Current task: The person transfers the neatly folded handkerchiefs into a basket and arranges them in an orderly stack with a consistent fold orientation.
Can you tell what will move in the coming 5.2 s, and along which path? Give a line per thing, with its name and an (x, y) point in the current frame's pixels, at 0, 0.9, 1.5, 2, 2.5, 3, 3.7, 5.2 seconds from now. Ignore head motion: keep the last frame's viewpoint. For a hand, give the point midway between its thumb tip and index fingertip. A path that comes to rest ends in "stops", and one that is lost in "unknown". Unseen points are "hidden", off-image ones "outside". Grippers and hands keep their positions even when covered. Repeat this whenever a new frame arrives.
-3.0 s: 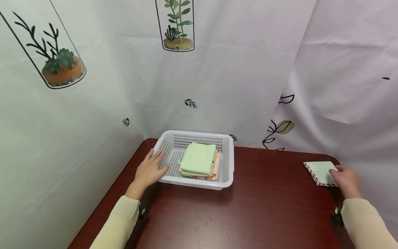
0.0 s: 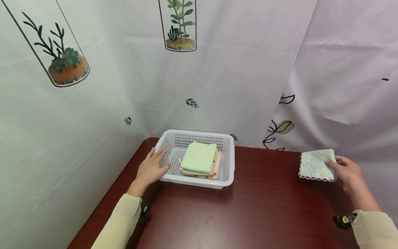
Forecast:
mint daisy-print handkerchief with striped trim: (318, 165) (313, 163) (304, 166) (297, 166) (288, 164) (281, 160) (271, 158) (247, 150)
right hand: (333, 159) (323, 158) (313, 161) (306, 161) (297, 158) (291, 154) (280, 153) (256, 145)

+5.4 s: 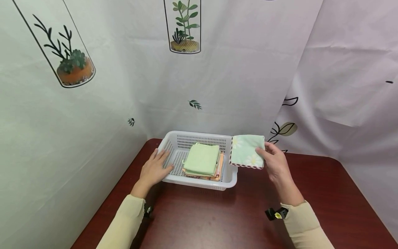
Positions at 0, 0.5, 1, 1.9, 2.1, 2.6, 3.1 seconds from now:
mint daisy-print handkerchief with striped trim: (247, 151) (240, 151) (231, 151) (216, 149) (212, 149) (205, 149) (200, 149)
right hand: (256, 147) (247, 147) (239, 147) (223, 145) (220, 145) (212, 145) (206, 145)

